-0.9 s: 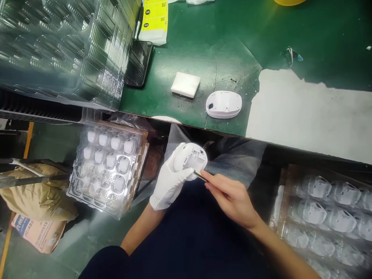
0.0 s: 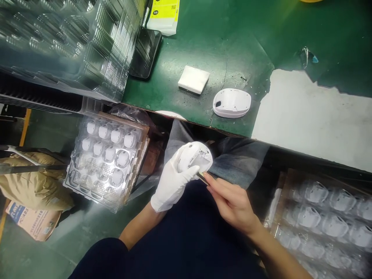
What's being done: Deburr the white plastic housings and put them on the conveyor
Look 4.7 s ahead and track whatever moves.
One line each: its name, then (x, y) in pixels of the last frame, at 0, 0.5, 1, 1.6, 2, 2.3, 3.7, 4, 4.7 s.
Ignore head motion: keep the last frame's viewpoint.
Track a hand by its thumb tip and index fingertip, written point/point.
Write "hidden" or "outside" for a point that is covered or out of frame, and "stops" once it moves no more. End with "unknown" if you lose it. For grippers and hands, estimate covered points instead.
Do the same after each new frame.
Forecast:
white plastic mouse housing: (195, 158) (197, 158) (202, 163) (192, 152) (195, 156) (195, 157) (177, 154) (177, 155) hidden
metal deburring knife: (203, 178) (222, 174) (224, 158) (204, 168) (201, 171) (202, 173) (206, 171) (208, 169) (274, 114)
left hand: (201, 166)/(192, 142) (204, 168)/(195, 141) (215, 179)/(198, 145) (198, 159)/(188, 137) (197, 157)/(193, 143) (199, 161)/(195, 142) (162, 150)/(165, 130) (182, 161)/(165, 128) unknown
right hand: (211, 188)/(200, 173) (221, 178)/(216, 167) (206, 161)/(215, 162) (208, 173)/(209, 189) (205, 178)/(199, 179) (206, 178)/(202, 185) (211, 177)/(205, 161) (213, 176)/(206, 160) (267, 122)/(266, 116)

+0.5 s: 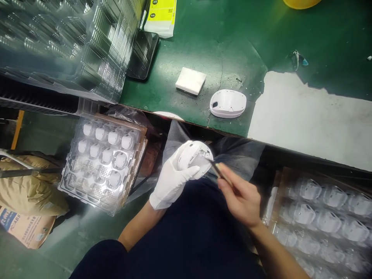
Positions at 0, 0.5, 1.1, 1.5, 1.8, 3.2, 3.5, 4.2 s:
white plastic mouse housing: (195, 157) (200, 162) (190, 152) (193, 156) (193, 157) (176, 154) (176, 155) hidden
metal deburring knife: (220, 173) (222, 157) (202, 167) (200, 170) (200, 172) (204, 170) (206, 168) (268, 114)
left hand: (202, 167)/(193, 141) (213, 177)/(196, 145) (196, 159)/(186, 137) (196, 157)/(191, 143) (197, 160)/(192, 142) (161, 150)/(164, 130) (180, 161)/(163, 128) unknown
right hand: (219, 177)/(214, 166) (204, 161)/(213, 161) (206, 173)/(207, 188) (203, 177)/(197, 178) (204, 177)/(200, 184) (210, 176)/(203, 160) (211, 175)/(204, 159) (262, 121)/(260, 115)

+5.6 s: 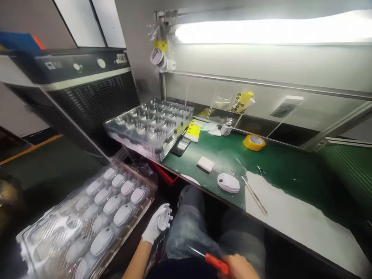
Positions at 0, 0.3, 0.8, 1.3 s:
white plastic mouse housing: (164, 219) (156, 231) (161, 247) (161, 230)
red air blow gun: (216, 263) (210, 260) (226, 264) (237, 270)
left hand: (167, 207)/(169, 204) (162, 220)/(163, 214) (165, 234)/(162, 232) (160, 223)/(161, 222)
right hand: (222, 266)/(224, 271) (217, 265)/(220, 271) (232, 267)/(238, 275) (242, 277)/outside

